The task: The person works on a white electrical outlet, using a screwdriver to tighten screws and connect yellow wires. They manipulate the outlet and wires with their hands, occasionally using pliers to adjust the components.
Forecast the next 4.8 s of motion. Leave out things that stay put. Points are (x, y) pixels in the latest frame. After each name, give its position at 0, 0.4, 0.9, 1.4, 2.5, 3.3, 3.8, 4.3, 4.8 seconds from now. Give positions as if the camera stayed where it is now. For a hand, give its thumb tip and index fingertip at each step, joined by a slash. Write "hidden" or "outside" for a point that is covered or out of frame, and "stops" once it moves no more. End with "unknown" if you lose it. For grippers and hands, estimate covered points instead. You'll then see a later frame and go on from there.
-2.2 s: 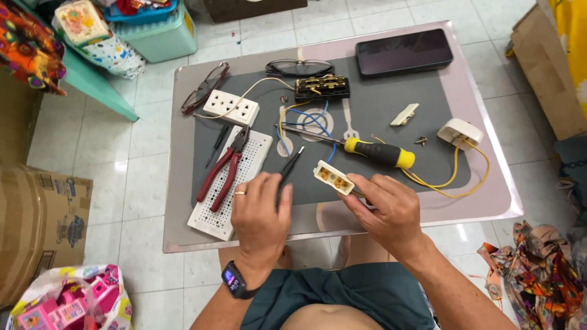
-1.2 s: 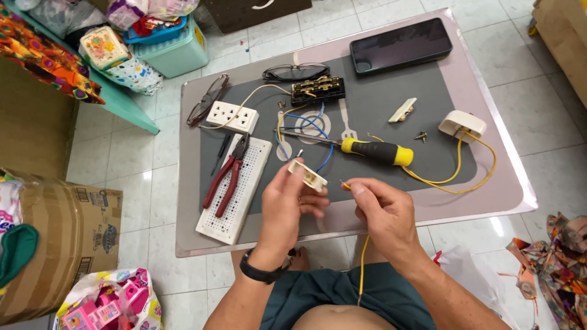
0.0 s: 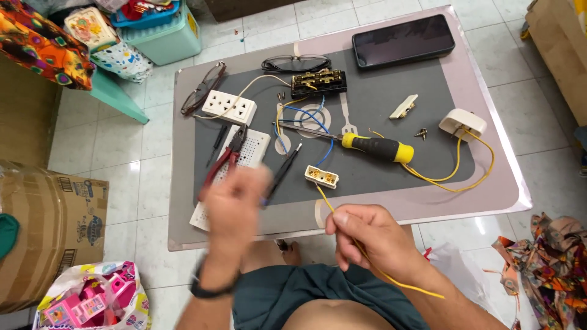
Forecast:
loose yellow wire: (365, 255) (355, 257) (288, 210) (307, 247) (226, 194) (230, 200) (299, 210) (314, 226) (314, 271)
left hand: (260, 173)/(264, 189) (240, 174)/(260, 166) (237, 191)/(249, 187) (275, 235)/(264, 211) (173, 126)/(196, 121) (180, 128)/(203, 128) (296, 212)/(281, 230) (312, 228)/(305, 235) (310, 272)/(284, 281)
right hand: (337, 214)/(330, 237) (320, 223)/(316, 245) (338, 209)/(316, 188) (304, 234)/(306, 264) (316, 231)/(299, 225) (305, 234)/(296, 245) (334, 226)/(340, 196) (325, 226)/(323, 224) (323, 271)/(324, 272)

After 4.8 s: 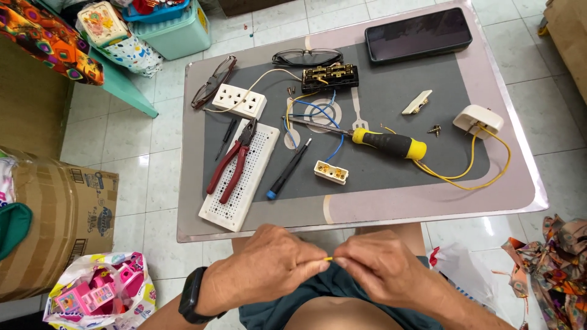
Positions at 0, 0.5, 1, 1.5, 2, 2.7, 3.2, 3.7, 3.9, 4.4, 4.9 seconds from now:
small white outlet module with brass terminals: (331, 172) (331, 172) (331, 172) (331, 172) (331, 172) (331, 172) (331, 172) (331, 172) (331, 172) (347, 179) (345, 187)
loose yellow wire: (327, 259) (303, 261) (328, 235) (333, 234) (345, 249) (358, 257) (366, 254) (379, 263) (378, 267) (412, 219) (405, 194)
left hand: (323, 260)/(297, 269) (300, 261)/(274, 273) (327, 238)/(304, 253) (327, 238)/(305, 251) (350, 240)/(353, 262) (372, 239)/(374, 263) (383, 237)/(362, 268) (395, 246)/(378, 277) (393, 237)/(382, 263) (339, 186)/(350, 173) (343, 192)/(346, 179)
right hand: (337, 259)/(337, 261) (370, 245)/(362, 242) (352, 239)/(349, 212) (351, 233)/(351, 226) (387, 207)/(364, 206) (390, 226)/(377, 224) (399, 199)/(381, 216) (395, 220)/(380, 227) (390, 228)/(375, 226) (401, 200)/(397, 173) (395, 193)/(396, 194)

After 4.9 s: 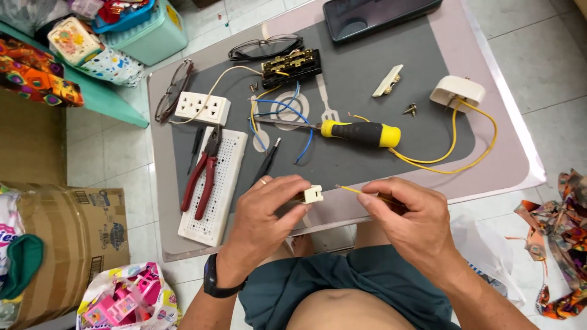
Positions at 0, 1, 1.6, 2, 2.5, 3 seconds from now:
small white outlet module with brass terminals: (310, 194) (285, 162) (291, 156) (296, 157) (296, 160) (319, 181)
loose yellow wire: (374, 196) (393, 183) (331, 200) (330, 200) (332, 199) hidden
small black screwdriver with blue cap: (265, 166) (248, 213) (286, 189) (292, 190) (314, 201) hidden
left hand: (308, 201)/(308, 188) (235, 205)/(226, 208) (277, 182)/(277, 174) (282, 185)/(284, 177) (307, 208)/(306, 195) (323, 185)/(305, 185)
right hand: (363, 195)/(365, 197) (378, 170)/(368, 166) (332, 193)/(325, 171) (330, 192)/(325, 171) (331, 193)/(326, 172) (344, 194)/(334, 193)

